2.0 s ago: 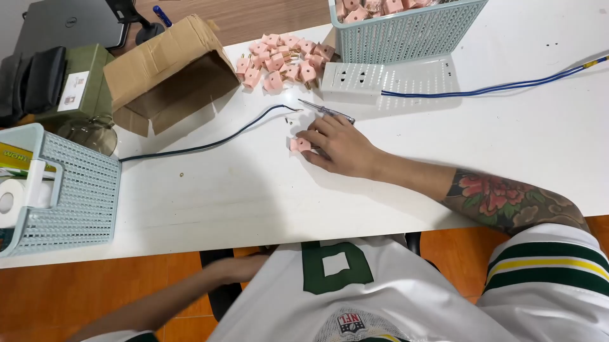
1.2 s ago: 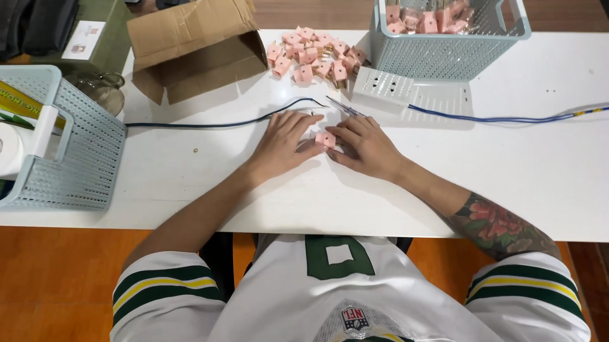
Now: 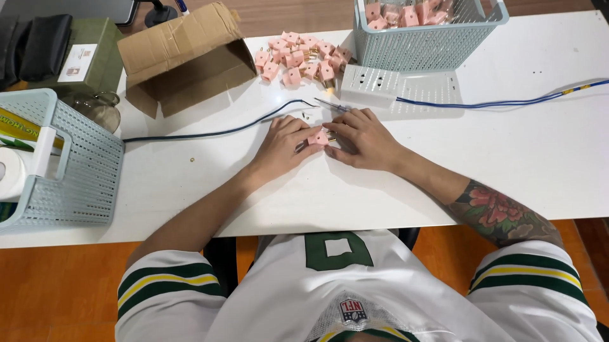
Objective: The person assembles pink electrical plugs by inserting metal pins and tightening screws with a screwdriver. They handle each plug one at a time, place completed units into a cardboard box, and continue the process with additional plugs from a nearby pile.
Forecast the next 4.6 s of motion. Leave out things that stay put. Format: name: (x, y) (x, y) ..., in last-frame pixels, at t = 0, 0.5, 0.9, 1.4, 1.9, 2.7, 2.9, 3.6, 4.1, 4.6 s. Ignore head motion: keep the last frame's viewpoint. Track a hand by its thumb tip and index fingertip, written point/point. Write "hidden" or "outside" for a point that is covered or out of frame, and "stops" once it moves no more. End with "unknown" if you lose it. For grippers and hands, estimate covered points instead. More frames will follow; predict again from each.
left hand: (320, 150)/(321, 131) (303, 132)/(305, 118) (288, 116)/(291, 107) (299, 123)/(305, 113) (300, 124)/(306, 113) (297, 120)/(302, 109) (304, 121)/(308, 111) (307, 124)/(304, 124) (322, 138)/(320, 138) (319, 131)/(318, 130)
right hand: (328, 151)/(328, 128) (351, 123)/(357, 113) (354, 117)/(358, 110) (349, 119)/(354, 112) (347, 120)/(349, 111) stops

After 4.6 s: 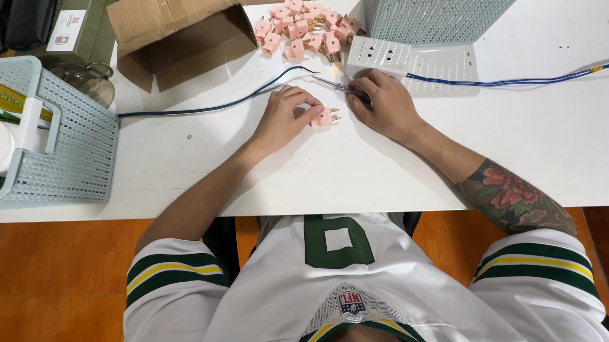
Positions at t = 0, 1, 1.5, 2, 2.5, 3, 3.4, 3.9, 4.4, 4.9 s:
pink plug: (323, 118) (323, 118) (321, 119) (323, 119) (325, 117) (326, 117) (324, 118) (330, 116) (275, 43) (283, 53)
left hand: (320, 109)/(319, 108) (309, 110)/(317, 104) (319, 107)/(316, 104) (319, 113)/(317, 110) (323, 112)/(318, 117) (321, 121)/(316, 120) (319, 121)/(313, 119) (324, 122)/(332, 113) (269, 54)/(272, 38) (274, 57)/(283, 50)
right hand: (351, 96)/(352, 86) (351, 97)/(353, 85) (351, 97)/(354, 86) (350, 97)/(353, 85) (352, 96)/(353, 86) (353, 97)/(353, 86) (352, 96)/(353, 86) (350, 97)/(353, 86) (318, 95)/(314, 88) (305, 94)/(307, 92)

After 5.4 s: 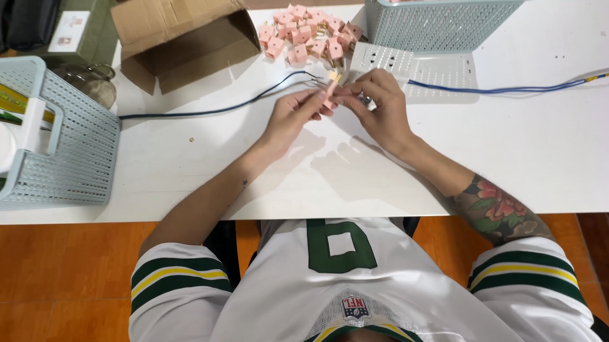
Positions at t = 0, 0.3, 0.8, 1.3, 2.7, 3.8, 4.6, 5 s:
pink plug: (329, 96) (331, 100) (333, 101) (336, 102) (336, 96) (331, 93) (310, 79) (305, 74)
clear-handled screwdriver: (362, 98) (362, 98) (362, 98) (362, 98) (362, 98) (362, 98) (346, 92) (357, 90)
left hand: (324, 93)/(330, 92) (327, 100)/(334, 99) (327, 100)/(334, 99) (331, 102)/(336, 101) (326, 94)/(337, 100) (321, 94)/(329, 99) (301, 82)/(308, 83) (295, 78)/(301, 78)
right hand: (335, 100)/(341, 95) (334, 104)/(338, 99) (334, 104)/(341, 100) (333, 107)/(346, 96) (360, 145)/(333, 140) (363, 138)/(341, 127) (351, 108)/(356, 91) (357, 97)/(361, 90)

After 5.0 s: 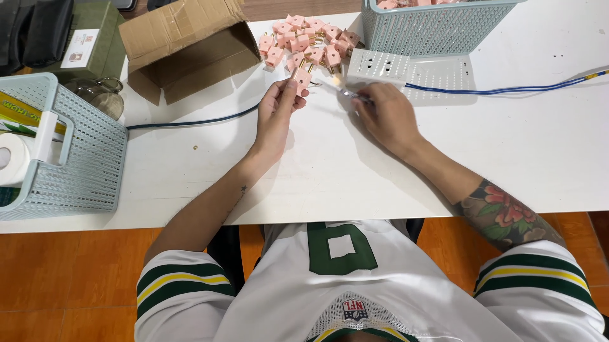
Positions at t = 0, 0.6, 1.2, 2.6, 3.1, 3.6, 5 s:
pink plug: (302, 80) (302, 80) (305, 83) (314, 88) (317, 87) stops
clear-handled screwdriver: (350, 94) (351, 96) (353, 100) (349, 101) (350, 103) (349, 103) (353, 108)
left hand: (292, 83)/(298, 83) (293, 84)/(299, 85) (296, 85)/(302, 85) (318, 97)/(312, 92) (317, 99)/(312, 93) (317, 100)/(312, 93) (320, 105)/(315, 97)
right hand: (354, 101)/(358, 93) (363, 105)/(362, 91) (358, 109)/(359, 95) (356, 105)/(355, 97) (355, 103)/(352, 104) stops

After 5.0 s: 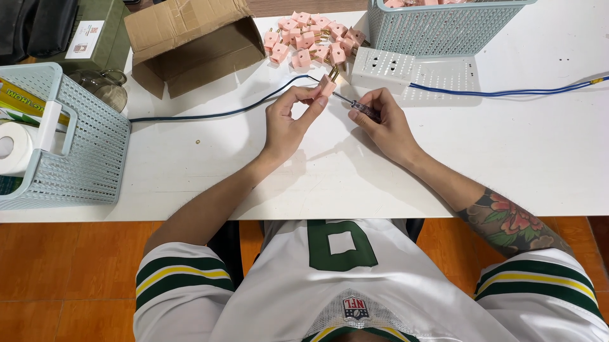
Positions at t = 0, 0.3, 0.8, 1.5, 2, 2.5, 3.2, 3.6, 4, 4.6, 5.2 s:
pink plug: (326, 86) (327, 87) (327, 87) (325, 85) (321, 88) (323, 92) (198, 61) hidden hidden hidden hidden
left hand: (325, 103)/(321, 95) (325, 102)/(321, 90) (325, 103)/(322, 89) (322, 99)/(320, 90) (317, 101)/(310, 86) (319, 102)/(313, 86) (205, 87)/(195, 77) (218, 91)/(208, 78) (221, 93)/(211, 81) (217, 90)/(206, 75) (328, 80)/(322, 56)
right hand: (353, 110)/(358, 104) (364, 98)/(355, 113) (357, 105)/(350, 109) (352, 111)/(350, 113) (358, 109)/(354, 99) (343, 99)/(344, 76) (203, 60)/(204, 58) (201, 60)/(207, 59) (182, 61)/(189, 60) (197, 62)/(203, 52) (375, 93)/(367, 77)

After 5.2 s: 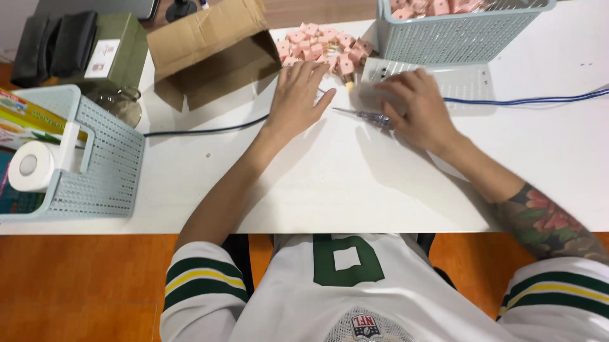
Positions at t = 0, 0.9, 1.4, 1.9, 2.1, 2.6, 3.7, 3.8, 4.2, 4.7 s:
clear-handled screwdriver: (366, 116) (365, 111) (372, 104) (384, 96) (386, 99) (396, 102) (386, 113) (385, 113) (381, 115) (374, 119)
pink plug: (307, 74) (311, 75) (309, 79) (329, 100) (330, 101) (338, 104) (343, 120) stops
left hand: (333, 89)/(327, 66) (319, 91)/(299, 68) (317, 91)/(309, 73) (336, 112)/(327, 82) (336, 114)/(326, 93) (337, 111)/(337, 97) (351, 133)/(345, 109) stops
right hand: (380, 103)/(373, 88) (371, 117)/(372, 110) (375, 113)/(374, 109) (386, 101)/(388, 92) (384, 108)/(389, 97) (392, 105)/(398, 98) (387, 116)/(405, 91) (386, 117)/(403, 93) (384, 119)/(400, 95) (374, 124)/(383, 102)

